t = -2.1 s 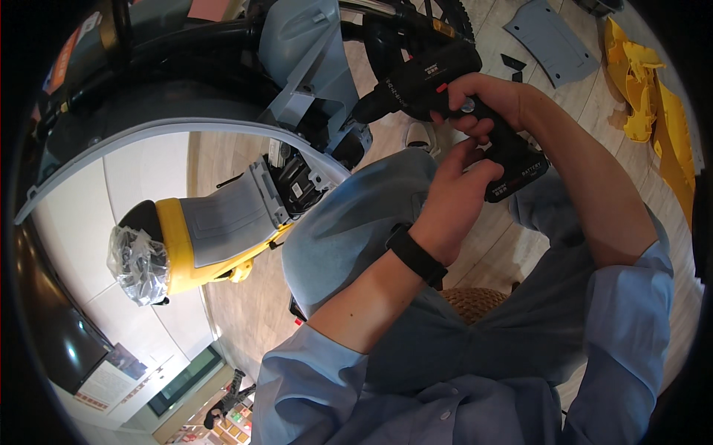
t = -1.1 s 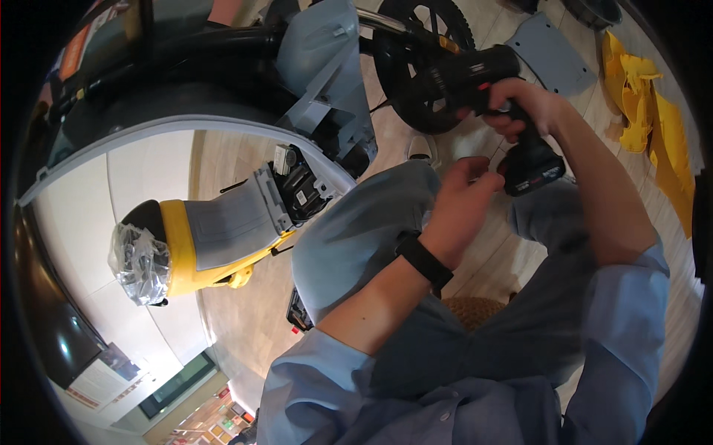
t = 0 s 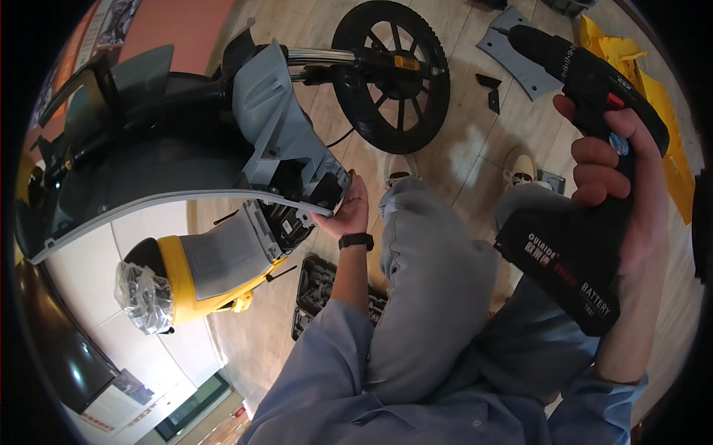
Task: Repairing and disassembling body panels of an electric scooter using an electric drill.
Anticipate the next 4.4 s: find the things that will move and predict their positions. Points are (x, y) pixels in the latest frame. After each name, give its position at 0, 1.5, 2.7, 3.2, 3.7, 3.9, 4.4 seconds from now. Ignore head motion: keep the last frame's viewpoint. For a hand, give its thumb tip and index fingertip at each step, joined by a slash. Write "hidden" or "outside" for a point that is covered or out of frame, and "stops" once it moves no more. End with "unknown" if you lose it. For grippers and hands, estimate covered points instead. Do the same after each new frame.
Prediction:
black cordless drill: (599, 150) (598, 107) (567, 114) (541, 126) (511, 120) (514, 113) (533, 82)
left hand: (309, 205)/(329, 179) (329, 210)/(344, 206) (325, 216)/(309, 205) (318, 218)/(303, 206) (301, 173)/(227, 166) (291, 181)/(231, 170) (310, 217)/(265, 193)
right hand: (608, 112)/(564, 99) (598, 73)/(568, 70) (571, 74)/(537, 77) (544, 77)/(510, 83) (510, 71)/(483, 82) (513, 67)/(483, 78) (529, 41)/(502, 48)

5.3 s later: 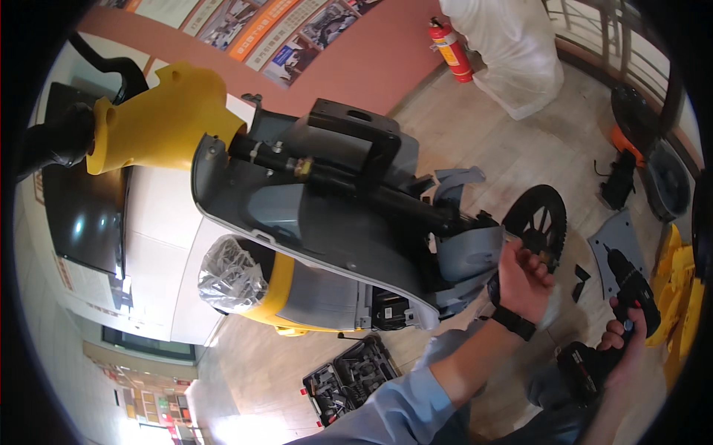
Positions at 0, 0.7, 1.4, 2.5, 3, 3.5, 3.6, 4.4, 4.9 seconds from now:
black cordless drill: (622, 323) (601, 323) (577, 312) (572, 318) (575, 319) (576, 319) (577, 319) (592, 319) (604, 321)
left hand: (521, 241)/(526, 256) (505, 246)/(510, 264) (490, 244)/(490, 257) (505, 261)/(504, 274) (509, 261)/(508, 272) (511, 261)/(511, 273) (512, 262)/(511, 273) (529, 268)/(528, 281) (542, 281)/(537, 301)
right hand: (630, 307)/(618, 299) (608, 307)/(594, 302) (581, 294)/(570, 292) (579, 297)/(567, 299) (581, 296)/(569, 298) (582, 297)/(570, 299) (581, 297)/(570, 299) (600, 302)/(585, 298) (614, 304)/(599, 298)

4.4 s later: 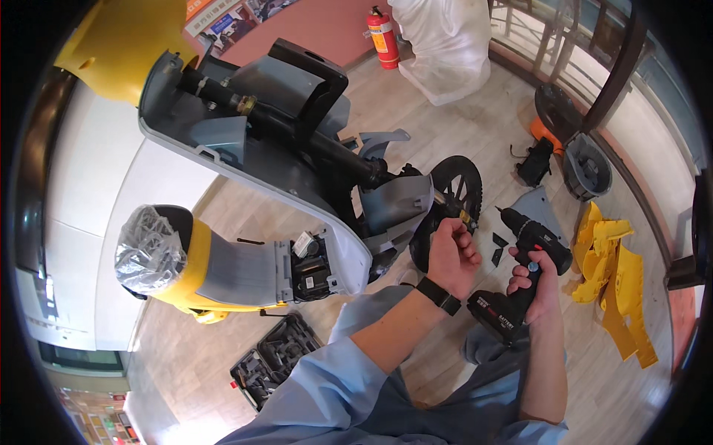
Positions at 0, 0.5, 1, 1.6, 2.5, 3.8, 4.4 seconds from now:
black cordless drill: (526, 268) (539, 268) (552, 273) (556, 271) (552, 270) (553, 273) (616, 256)
left hand: (460, 220)/(460, 231) (476, 227)/(473, 245) (543, 277)/(525, 295) (373, 299)/(360, 296) (359, 271)/(343, 246) (342, 331)/(341, 342) (329, 402)/(328, 402)
right hand: (532, 252)/(516, 250) (547, 252)/(530, 248) (559, 255)/(543, 252) (567, 251)/(550, 249) (567, 248)/(549, 245) (563, 250)/(550, 252) (642, 248)/(633, 243)

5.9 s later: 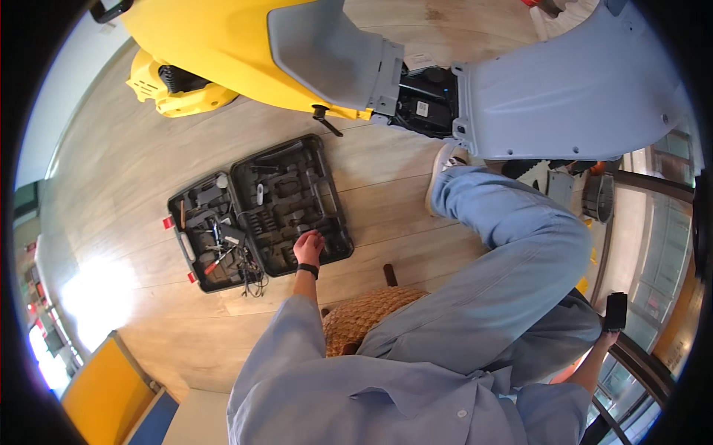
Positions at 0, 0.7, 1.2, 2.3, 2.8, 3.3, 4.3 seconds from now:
black cordless drill: (616, 311) (583, 335) (600, 344) (588, 315) (582, 310) (579, 312) (589, 303)
left hand: (314, 234)/(314, 230) (308, 215)/(304, 209) (314, 214)/(312, 212) (304, 201)/(308, 198) (386, 181)/(388, 192) (434, 210)/(432, 214) (426, 205)/(436, 195)
right hand: (612, 323)/(618, 315) (592, 348)/(595, 342) (601, 353)/(602, 345) (601, 318)/(599, 312) (592, 308)/(590, 301) (591, 313)/(589, 305) (597, 299)/(595, 293)

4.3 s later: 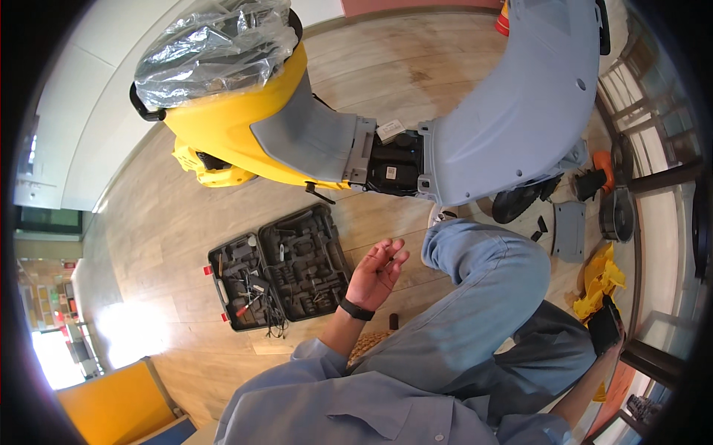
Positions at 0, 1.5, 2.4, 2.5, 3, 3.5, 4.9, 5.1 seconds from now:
black cordless drill: (605, 326) (613, 299) (612, 296) (616, 294) (603, 300) (608, 311) (609, 298) (609, 298)
left hand: (378, 253)/(384, 244) (583, 289)/(582, 300) (614, 292)/(611, 294) (604, 286)/(603, 288) (583, 261)/(584, 273) (576, 271)/(579, 280) (571, 261)/(571, 271) (573, 262)/(572, 271)
right hand: (613, 320)/(609, 314) (631, 249)/(622, 242) (623, 257)/(615, 250) (625, 266)/(617, 258) (623, 298)/(617, 287) (619, 312)/(615, 294) (601, 292)/(604, 283) (603, 290)/(607, 282)

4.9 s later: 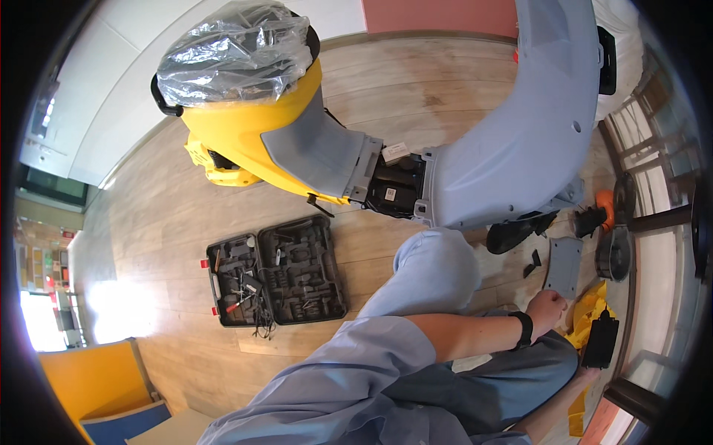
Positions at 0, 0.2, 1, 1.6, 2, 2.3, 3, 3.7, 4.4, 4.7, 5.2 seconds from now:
black cordless drill: (600, 339) (601, 339) (588, 339) (578, 343) (593, 355) (599, 366) (556, 329) (407, 164) (380, 171) (377, 179) (380, 183)
left hand: (563, 299)/(562, 309) (564, 300)/(563, 309) (546, 301)/(548, 309) (530, 305)/(535, 305) (550, 313)/(554, 315) (562, 304)/(560, 320) (370, 269)/(382, 284) (360, 210)/(365, 215) (350, 202)/(354, 203) stops
right hand: (593, 332)/(598, 323) (596, 331)/(600, 323) (597, 341)/(597, 324) (594, 343)/(594, 328) (601, 351)/(610, 332) (609, 363)/(621, 353) (577, 335)/(536, 309) (388, 159)/(395, 160) (372, 170)/(380, 167) (372, 184)/(383, 187) (372, 189)/(381, 192)

